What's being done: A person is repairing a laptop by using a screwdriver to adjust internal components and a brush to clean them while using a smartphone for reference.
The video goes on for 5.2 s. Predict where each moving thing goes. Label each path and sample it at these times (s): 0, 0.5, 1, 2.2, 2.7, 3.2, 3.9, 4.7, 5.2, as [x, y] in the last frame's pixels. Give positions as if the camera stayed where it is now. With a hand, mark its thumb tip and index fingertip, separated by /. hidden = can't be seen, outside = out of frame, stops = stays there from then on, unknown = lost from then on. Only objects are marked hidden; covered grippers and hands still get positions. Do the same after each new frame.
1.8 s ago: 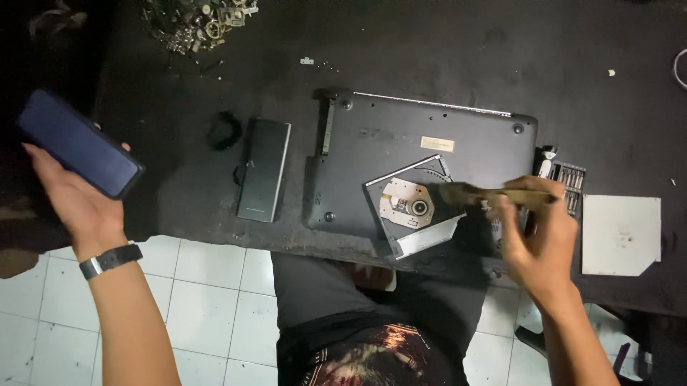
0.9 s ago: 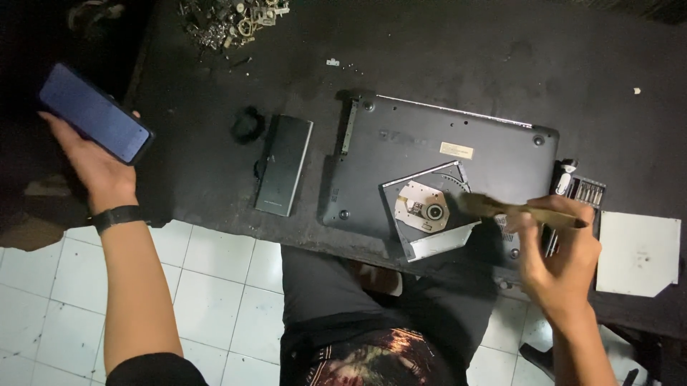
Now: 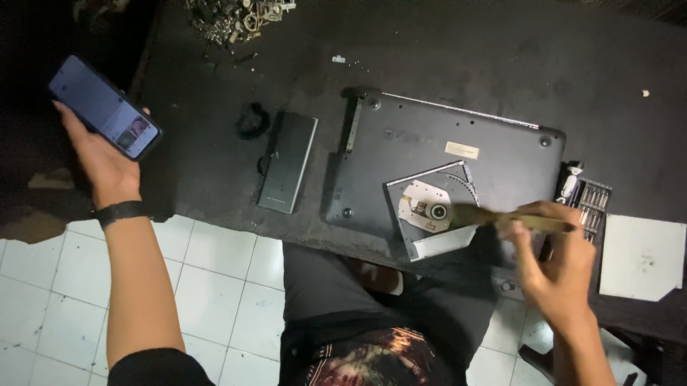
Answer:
black smartphone: [105, 107] [108, 105] [113, 115] [112, 120] [113, 119] [111, 120] [111, 121] [122, 115] [130, 111]
wooden-handled brush: [513, 220] [516, 208] [506, 217] [506, 230] [500, 224] [511, 230] [497, 234] [509, 220] [492, 229]
left hand: [55, 109]/[85, 83] [79, 108]/[78, 97] [71, 108]/[75, 91] [34, 97]/[42, 92] [53, 88]/[56, 83] [52, 86]/[57, 81] [43, 88]/[51, 81] [41, 99]/[85, 65] [69, 90]/[103, 71]
right hand: [515, 223]/[528, 210] [522, 213]/[541, 201] [509, 222]/[519, 208] [508, 234]/[522, 221] [505, 227]/[511, 214] [515, 236]/[529, 220] [504, 238]/[512, 225] [515, 221]/[523, 211] [495, 235]/[500, 220]

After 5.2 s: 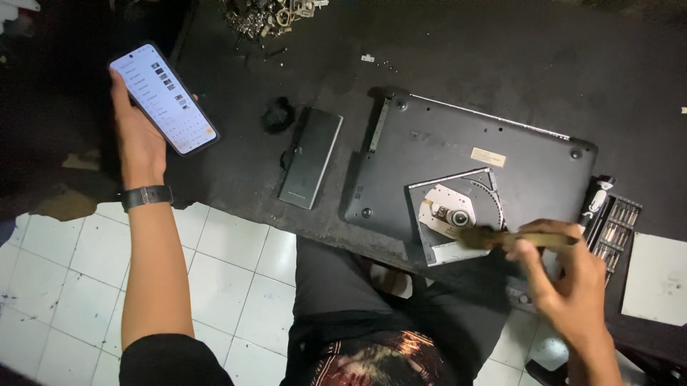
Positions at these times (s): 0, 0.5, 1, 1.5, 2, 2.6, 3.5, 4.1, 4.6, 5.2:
black smartphone: [164, 99] [152, 102] [156, 98] [158, 92] [156, 86] [158, 87] [162, 85] stops
wooden-handled brush: [516, 239] [535, 247] [530, 229] [529, 232] [546, 217] [515, 232] [518, 228] [539, 222] [516, 232] [531, 224]
left hand: [110, 75]/[141, 58] [90, 81]/[122, 61] [98, 78]/[135, 61] [111, 82]/[134, 61] [120, 83]/[141, 60] [124, 86]/[144, 62] [162, 93]/[148, 61] [146, 86]/[144, 58] [134, 83]/[152, 58] [128, 81]/[153, 57]
right hand: [519, 245]/[526, 231] [538, 254]/[556, 236] [535, 232]/[545, 222] [534, 235]/[543, 223] [550, 218]/[564, 207] [523, 236]/[516, 237] [525, 232]/[525, 219] [542, 226]/[559, 214] [520, 235]/[523, 225] [536, 226]/[547, 213]

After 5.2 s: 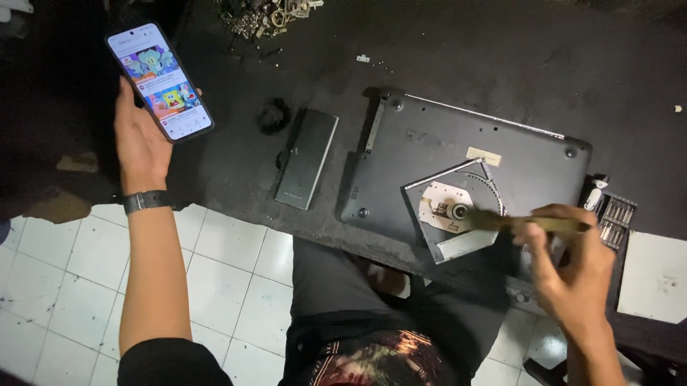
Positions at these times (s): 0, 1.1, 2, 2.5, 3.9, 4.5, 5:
black smartphone: [160, 83] [159, 83] [150, 86] [150, 87] [153, 87] [151, 104] [151, 105]
wooden-handled brush: [526, 223] [519, 226] [535, 219] [518, 235] [530, 232] [529, 237] [519, 233]
left hand: [122, 82]/[147, 58] [137, 87]/[145, 61] [113, 85]/[134, 62] [109, 84]/[132, 62] [99, 88]/[129, 56] [125, 84]/[137, 78] [125, 85]/[122, 82]
right hand: [531, 225]/[542, 212] [527, 229]/[537, 216] [543, 225]/[558, 209] [521, 240]/[526, 229] [538, 237]/[542, 224] [531, 244]/[548, 228] [522, 238]/[524, 226]

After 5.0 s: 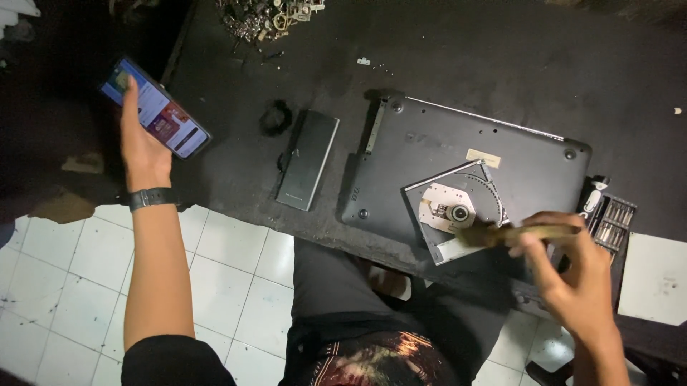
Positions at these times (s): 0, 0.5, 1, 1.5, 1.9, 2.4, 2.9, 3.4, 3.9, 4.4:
black smartphone: [155, 107] [155, 107] [159, 106] [157, 112] [157, 111] [163, 106] [159, 105] [161, 89] [156, 86] [164, 96]
wooden-handled brush: [518, 234] [529, 236] [554, 225] [515, 236] [537, 224] [513, 234] [535, 231] stops
left hand: [129, 87]/[126, 84] [125, 86]/[134, 77] [117, 82]/[139, 76] [137, 86]/[139, 83] [130, 85]/[134, 85] [111, 81]/[127, 72] [134, 82]/[133, 71] [78, 75]/[129, 50] [83, 94]/[123, 66] [100, 99]/[122, 96]
right hand: [521, 238]/[523, 227] [534, 241]/[546, 227] [563, 226]/[579, 219] [518, 244]/[520, 232] [544, 228]/[561, 217] [516, 240]/[520, 229] [537, 235]/[553, 224] stops

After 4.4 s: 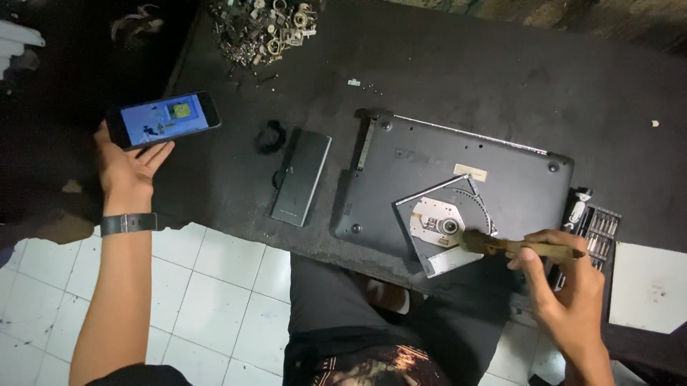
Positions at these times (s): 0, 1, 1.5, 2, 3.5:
black smartphone: [163, 119] outside outside outside outside
left hand: [101, 124]/[122, 120] outside outside outside outside

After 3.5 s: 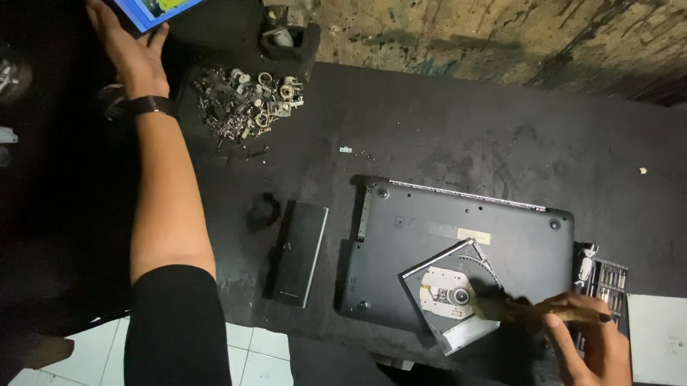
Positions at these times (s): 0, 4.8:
wooden-handled brush: [540, 312] outside
left hand: [92, 15]/outside [319, 358]/[291, 342]
right hand: [546, 323]/[556, 300] outside

